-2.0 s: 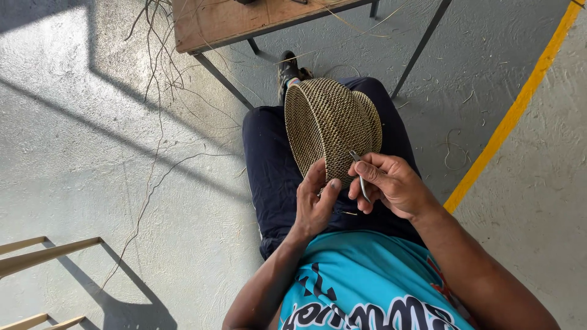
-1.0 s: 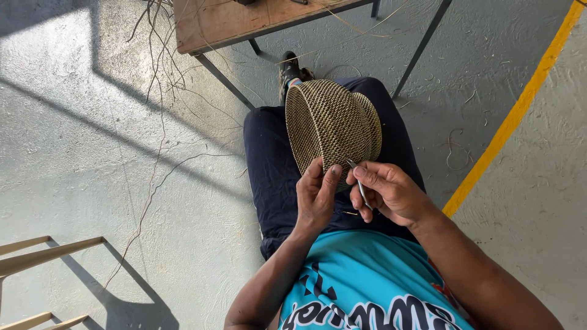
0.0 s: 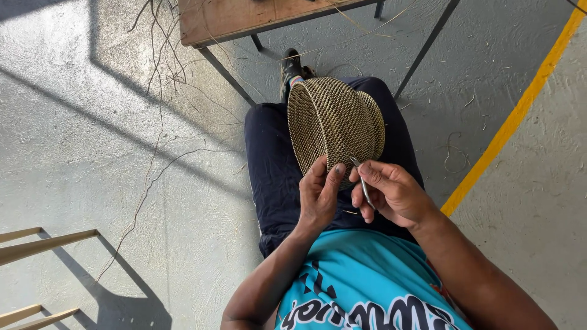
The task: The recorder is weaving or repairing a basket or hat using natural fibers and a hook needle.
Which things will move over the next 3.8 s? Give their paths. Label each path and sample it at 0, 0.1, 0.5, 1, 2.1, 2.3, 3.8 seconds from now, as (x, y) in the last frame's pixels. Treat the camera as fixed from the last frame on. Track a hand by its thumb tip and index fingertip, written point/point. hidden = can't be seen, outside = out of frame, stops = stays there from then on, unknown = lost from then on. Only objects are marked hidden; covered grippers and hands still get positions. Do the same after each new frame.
small metal nippers: (362, 181) (363, 179) (363, 182) (360, 177) (371, 163) (377, 157) (357, 171)
left hand: (340, 166)/(346, 157) (340, 167)/(346, 160) (342, 169)/(346, 160) (345, 171)/(349, 165) (347, 177)/(351, 165) stops
right hand: (369, 165)/(354, 179) (369, 163)/(355, 176) (366, 169)/(355, 181) (361, 171)/(353, 178) (374, 149)/(365, 164) (382, 143)/(370, 160) (361, 162)/(352, 171)

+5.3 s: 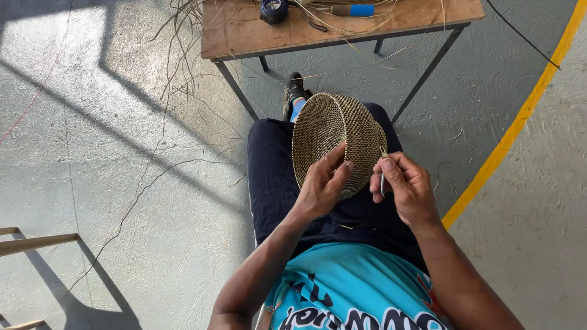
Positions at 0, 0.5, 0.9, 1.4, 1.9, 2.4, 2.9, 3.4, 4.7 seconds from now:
woven fiber basket: (338, 145) (338, 159) (335, 150) (336, 149) (337, 152) stops
small metal nippers: (383, 171) (384, 170) (355, 212) (355, 211) (367, 203) (361, 206) (363, 208) (364, 210) (362, 213)
left hand: (350, 168)/(347, 144) (348, 196)/(341, 198) (346, 200)/(354, 188) (348, 203)/(347, 199) (348, 202)/(354, 187) (342, 203)/(350, 195) (342, 206)/(349, 198) stops
right hand: (387, 163)/(378, 173) (380, 169)/(375, 174) (356, 203)/(349, 212) (356, 200)/(350, 213) (368, 193)/(361, 206) (364, 196)/(357, 209) (366, 196)/(358, 210) (367, 197)/(359, 210) (363, 201)/(356, 215)

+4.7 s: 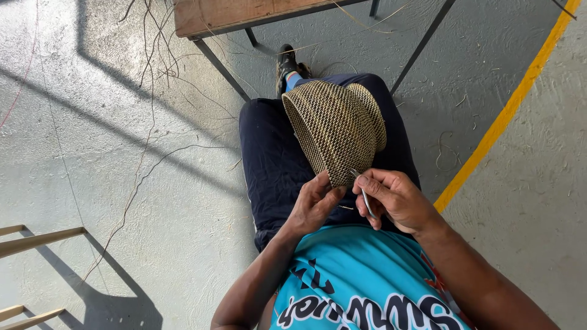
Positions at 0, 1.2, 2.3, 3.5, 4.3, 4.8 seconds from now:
woven fiber basket: (335, 129) (335, 128) (335, 130) (333, 130) (320, 134) (320, 136)
small metal nippers: (363, 192) (360, 187) (360, 185) (354, 186) (372, 171) (345, 97)
left hand: (342, 189)/(349, 180) (341, 188)/(348, 179) (340, 188)/(347, 178) (340, 187)/(346, 180) (298, 135)/(311, 133) (303, 143)/(316, 138)
right hand: (363, 179)/(357, 194) (364, 176)/(353, 186) (355, 181)/(350, 185) (354, 179)/(349, 187) (371, 170)/(364, 174) (351, 90)/(339, 101)

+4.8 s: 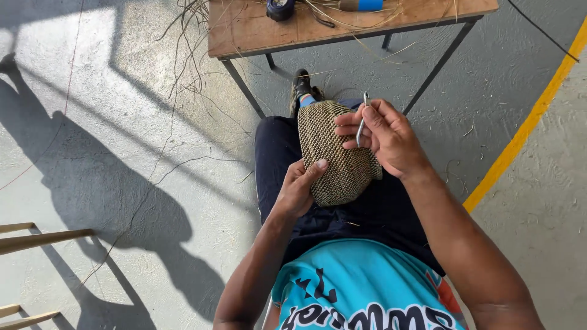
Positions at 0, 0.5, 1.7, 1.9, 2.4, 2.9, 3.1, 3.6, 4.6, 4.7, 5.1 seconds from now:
woven fiber basket: (338, 153) (325, 158) (321, 167) (324, 161) (337, 171) (341, 155) (345, 155) (347, 153) (352, 154) (353, 154) (346, 156)
small metal nippers: (363, 118) (365, 203) (387, 151) (394, 145) (401, 142) (378, 213) (363, 205) (365, 201) (370, 200) (371, 200) (376, 197)
left hand: (321, 159)/(333, 156) (298, 152)/(311, 149) (270, 172)/(282, 160) (268, 183)/(285, 167) (310, 195)/(319, 186) (333, 180)/(340, 174) (341, 182)/(348, 180) (346, 185)/(350, 184) (350, 185)/(356, 182) (350, 185)/(356, 182) (341, 179)/(346, 176)
right hand: (368, 112)/(357, 121) (366, 197)/(360, 202) (375, 157)/(374, 151) (380, 147)/(384, 139) (389, 138)/(390, 133) (381, 200)/(373, 206) (365, 199)/(358, 206) (366, 192)/(357, 204) (376, 190)/(365, 206) (377, 191)/(366, 207) (383, 189)/(372, 205)

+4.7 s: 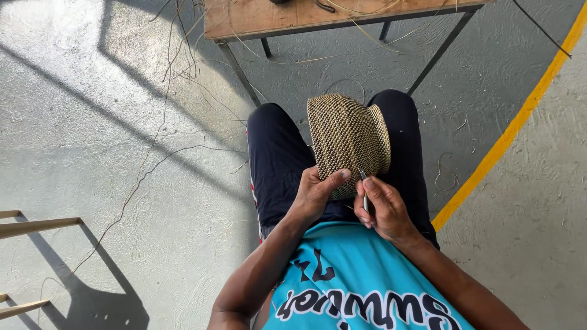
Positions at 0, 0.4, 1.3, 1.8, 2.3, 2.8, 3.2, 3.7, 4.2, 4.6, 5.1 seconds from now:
woven fiber basket: (348, 143) (341, 145) (332, 149) (330, 145) (342, 143) (340, 143) (344, 143) (347, 142) (350, 144) (342, 133) (345, 137)
small metal nippers: (365, 190) (371, 186) (367, 177) (365, 190) (356, 195) (363, 195) (366, 190) (397, 156) (393, 159) (391, 163) (376, 179)
left hand: (344, 174)/(350, 171) (336, 169)/(341, 165) (310, 149)/(323, 148) (308, 141)/(321, 142) (320, 147)/(341, 152) (319, 148)/(340, 153) (333, 156)/(341, 176) (357, 193)/(358, 186) (346, 186)/(347, 187) (345, 191)/(345, 172) (351, 187)/(348, 184)
right hand: (372, 180)/(360, 197) (378, 178)/(367, 194) (359, 183)/(363, 172) (360, 198)/(361, 195) (357, 188)/(350, 195) (363, 185)/(356, 198) (364, 178)/(357, 192) (399, 154)/(387, 159) (396, 157)/(386, 162) (394, 160)/(384, 166) (377, 177)/(371, 184)

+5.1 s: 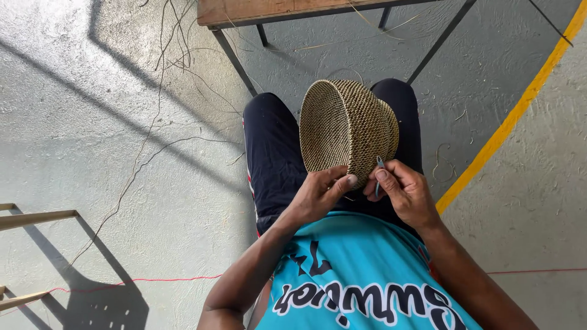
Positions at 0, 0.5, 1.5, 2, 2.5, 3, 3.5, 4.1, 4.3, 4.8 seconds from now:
small metal nippers: (379, 175) (368, 188) (378, 192) (367, 191) (374, 191) stops
left hand: (353, 182)/(350, 179) (358, 177)/(367, 164) (357, 177)/(359, 164) (356, 178)/(361, 166) (359, 180)/(365, 168) stops
right hand: (381, 173)/(373, 180) (375, 180)/(364, 191) (383, 181)/(373, 197) (375, 183)/(361, 192) (381, 181)/(369, 196) (380, 183)/(364, 191) (381, 180)/(367, 198) stops

